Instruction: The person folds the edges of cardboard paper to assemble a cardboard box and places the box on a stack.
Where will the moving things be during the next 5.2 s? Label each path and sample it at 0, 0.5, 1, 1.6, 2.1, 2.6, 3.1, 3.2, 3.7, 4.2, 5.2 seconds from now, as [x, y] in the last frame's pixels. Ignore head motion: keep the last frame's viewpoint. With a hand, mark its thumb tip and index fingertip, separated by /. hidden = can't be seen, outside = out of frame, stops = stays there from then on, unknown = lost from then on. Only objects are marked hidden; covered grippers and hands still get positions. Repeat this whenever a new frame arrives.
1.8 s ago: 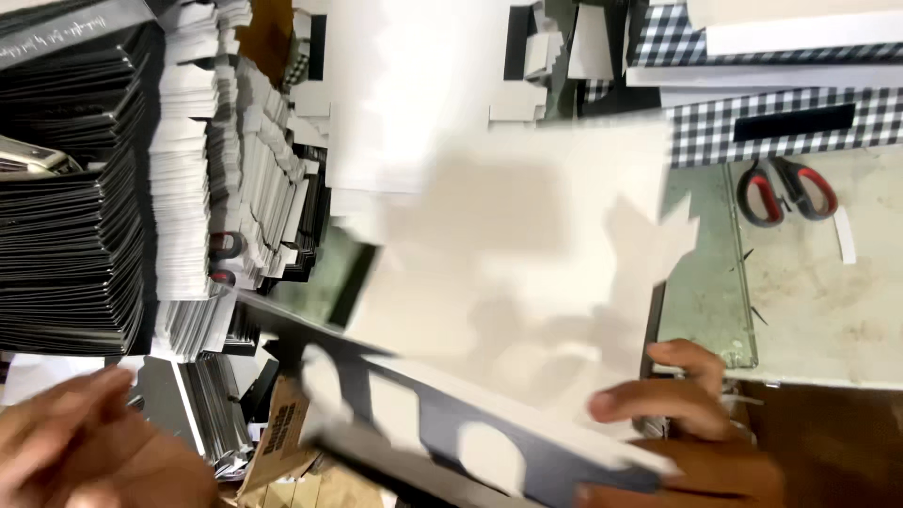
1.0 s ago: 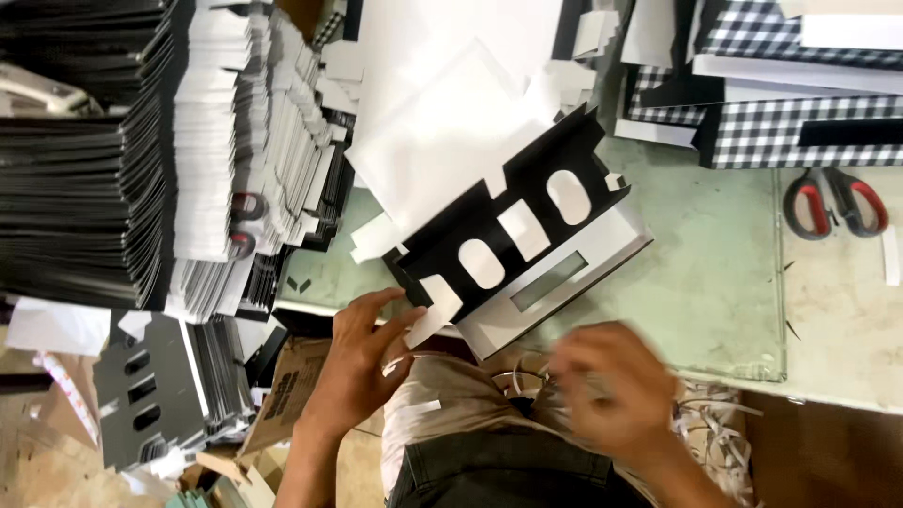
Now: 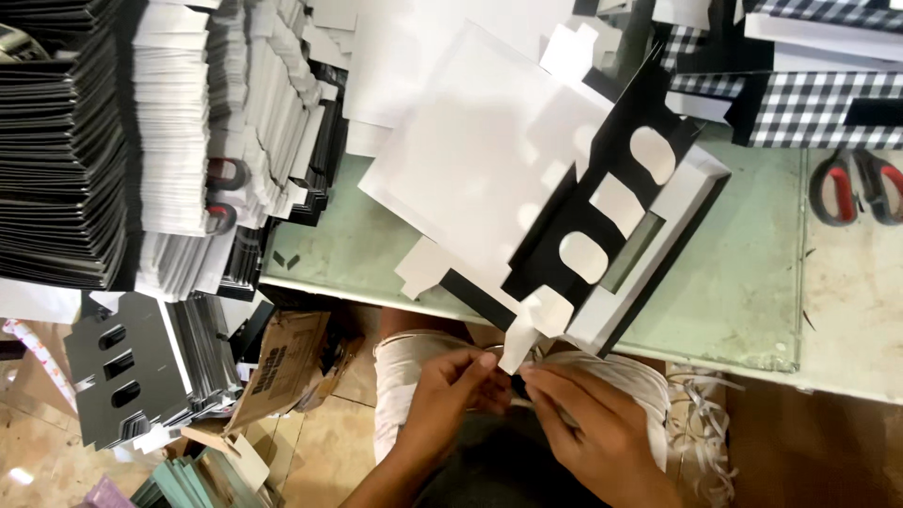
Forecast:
black and white cardboard box with cut-out insert: [550, 198] [555, 202] [557, 201] [568, 198] [565, 201] [560, 202] [564, 194] stops
left hand: [493, 355]/[505, 374] [544, 375]/[554, 384] [561, 379]/[574, 375] [554, 375]/[561, 384] [557, 377]/[565, 376] [551, 375]/[557, 377] [546, 364]/[551, 375] [547, 365]/[555, 377] [550, 370]/[549, 387] [552, 371]/[551, 389] [547, 363]/[543, 338]
right hand: [530, 383]/[524, 374] [562, 377]/[563, 365] [574, 378]/[571, 368] [580, 382]/[577, 364] [572, 381]/[564, 351] [565, 402]/[546, 357] [565, 378]/[563, 345] [573, 383]/[565, 344] [558, 389]/[543, 347] [567, 389]/[552, 349] [575, 368]/[576, 353]

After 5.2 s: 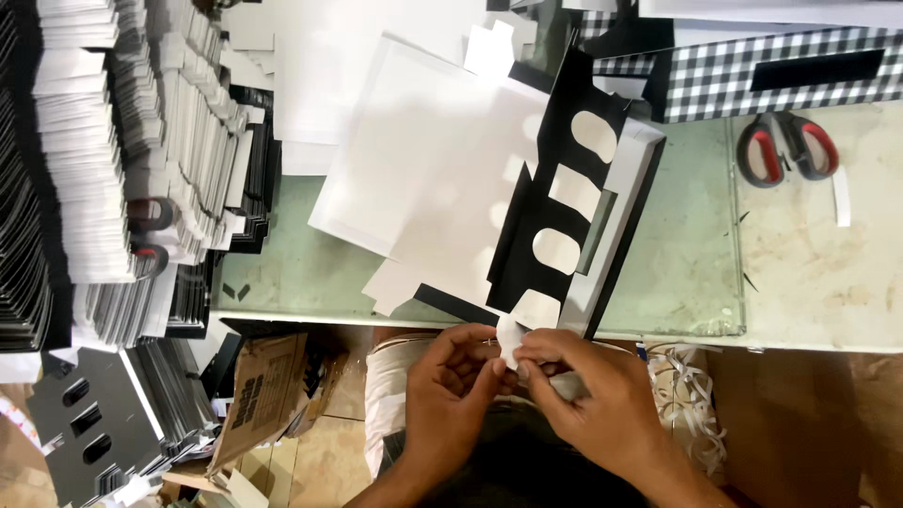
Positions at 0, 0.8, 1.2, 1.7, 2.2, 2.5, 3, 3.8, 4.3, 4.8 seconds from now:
black and white cardboard box with cut-out insert: [497, 190] [501, 186] [500, 192] [500, 189] [498, 183] [494, 179] [493, 172] stops
left hand: [501, 359]/[496, 335] [512, 363]/[503, 331] [513, 364]/[507, 328] [507, 360]/[499, 316] [501, 358]/[492, 318] [499, 356]/[474, 313] [493, 364]/[462, 305] [501, 373]/[465, 301] [487, 373]/[443, 302] [491, 371]/[437, 298]
right hand: [524, 361]/[524, 347] [522, 371]/[516, 342] [527, 375]/[505, 335] [526, 372]/[530, 363] [530, 359]/[522, 341] [505, 356]/[501, 337] [507, 357]/[487, 333] [500, 374]/[480, 345] [497, 376]/[486, 377] [497, 376]/[478, 362]

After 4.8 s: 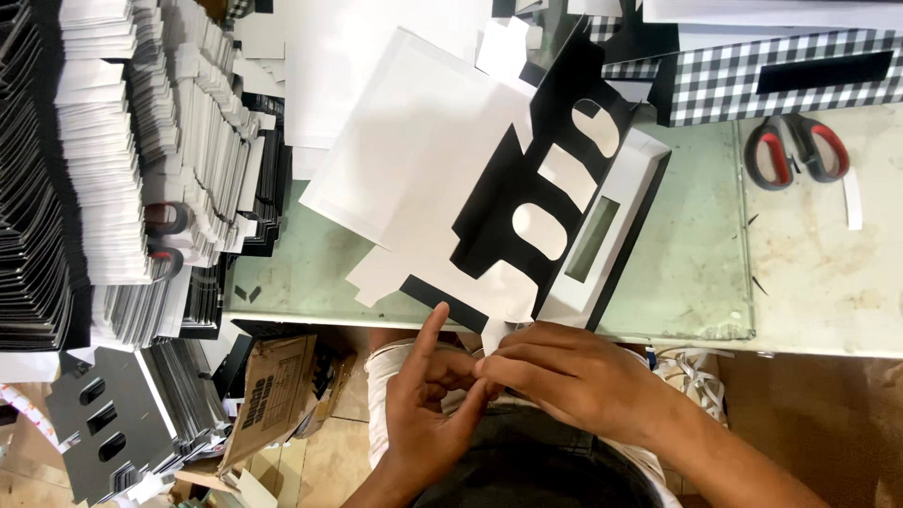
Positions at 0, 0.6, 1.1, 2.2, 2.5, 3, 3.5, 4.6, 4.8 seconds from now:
black and white cardboard box with cut-out insert: [491, 181] [489, 182] [490, 190] [498, 195] [500, 201] [507, 208] [502, 204] [538, 245] [547, 235]
left hand: [494, 375]/[441, 303] [487, 374]/[438, 304] [484, 381]/[437, 305] [485, 384]/[486, 355] [477, 384]/[481, 362] [478, 357]/[480, 352] [498, 345]/[506, 336] [547, 341]/[546, 338] [546, 330]/[541, 324]
right hand: [499, 379]/[480, 366] [505, 378]/[486, 364] [494, 390]/[492, 376] [510, 385]/[524, 372] [570, 377]/[591, 385] [512, 361]/[515, 333] [524, 348]/[511, 309] [594, 362]/[567, 268] [557, 390]/[608, 351]

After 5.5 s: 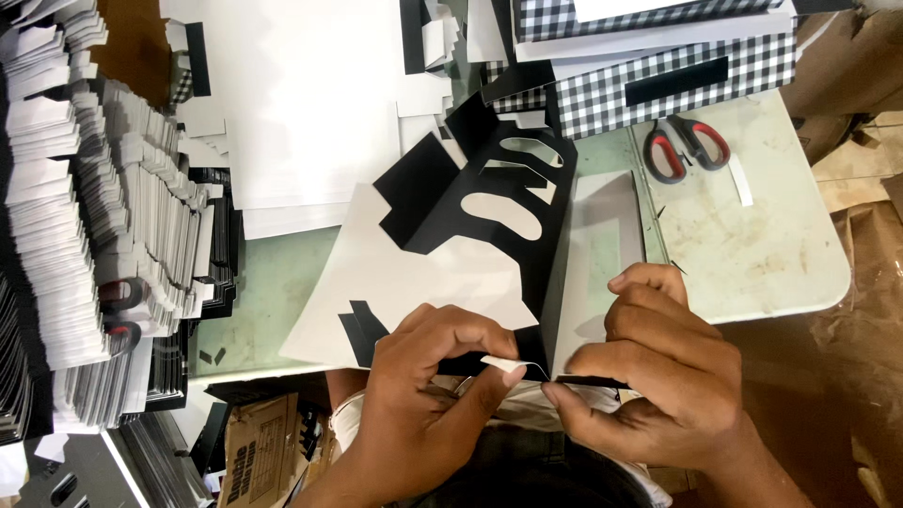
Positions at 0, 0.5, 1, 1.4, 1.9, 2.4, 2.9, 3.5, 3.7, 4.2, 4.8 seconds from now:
black and white cardboard box with cut-out insert: [477, 254] [486, 260] [484, 276] [483, 276] [486, 275] [488, 276] [497, 277] [540, 243] [541, 244] [532, 246] [511, 268]
left hand: [521, 366]/[510, 356] [527, 375]/[522, 365] [535, 383]/[525, 374] [534, 391]/[522, 377] [534, 390]/[522, 378] [532, 389]/[513, 372] [540, 379]/[528, 385] [578, 375]/[559, 350] [577, 349]/[556, 359] [587, 369]/[588, 360] [576, 380]/[562, 376]
right hand: [539, 375]/[576, 375] [606, 364]/[587, 311] [556, 365]/[535, 350] [556, 371]/[530, 357] [554, 376]/[532, 361] [552, 386]/[532, 363] [547, 382]/[533, 352] [622, 362]/[703, 279] [631, 386]/[719, 280] [620, 379]/[705, 281] [612, 382]/[667, 278]

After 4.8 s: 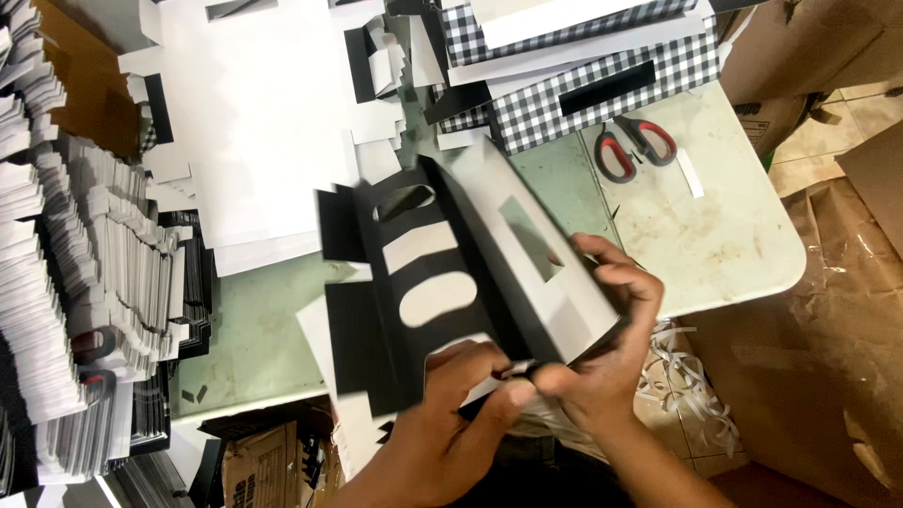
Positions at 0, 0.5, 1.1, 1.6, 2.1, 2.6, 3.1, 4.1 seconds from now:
black and white cardboard box with cut-out insert: [451, 282] [406, 297] [396, 298] [395, 296] [392, 296] [387, 301] [386, 307] [389, 316]
left hand: [522, 384]/[516, 381] [497, 411]/[501, 390] [487, 368]/[490, 359] [493, 369]/[495, 355] [491, 366]/[489, 380] [475, 368]/[483, 384] [482, 414]/[459, 375] [474, 404]/[478, 410]
right hand: [544, 384]/[599, 277] [463, 383]/[458, 292] [513, 352]/[477, 322] [493, 344]/[480, 324] [511, 347]/[475, 323] [502, 355]/[483, 314] [601, 305]/[593, 279] [559, 388]/[556, 374]

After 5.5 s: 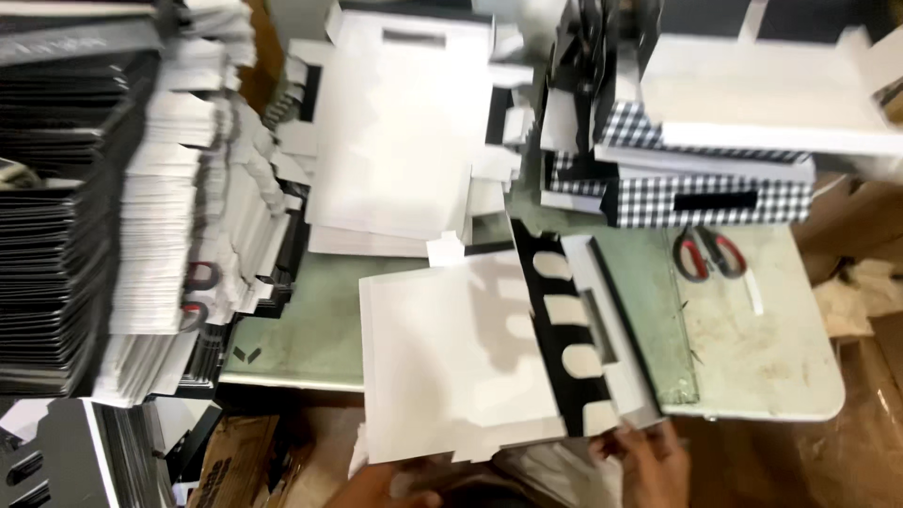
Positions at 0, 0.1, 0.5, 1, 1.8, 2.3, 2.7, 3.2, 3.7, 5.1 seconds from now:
black and white cardboard box with cut-out insert: [508, 339] [521, 336] [511, 340] [502, 344] [492, 361] [440, 206] [612, 224] [624, 359] [709, 238] [788, 25]
left hand: [437, 437]/[434, 417] [422, 483]/[414, 430] [356, 423]/[376, 395] [354, 376]/[362, 405] [383, 433]/[380, 403] [388, 355]/[380, 317] [477, 367]/[476, 333] [415, 402]/[442, 357] [281, 296]/[388, 267] [409, 311]/[432, 287]
right hand: [618, 421]/[625, 414] [638, 415]/[643, 415] [660, 375]/[658, 352] [622, 406]/[649, 357] [656, 433]/[664, 364] [595, 380]/[598, 355] [647, 432]/[673, 353] [788, 311]/[826, 236] [783, 339]/[823, 322] [802, 173]/[787, 148]

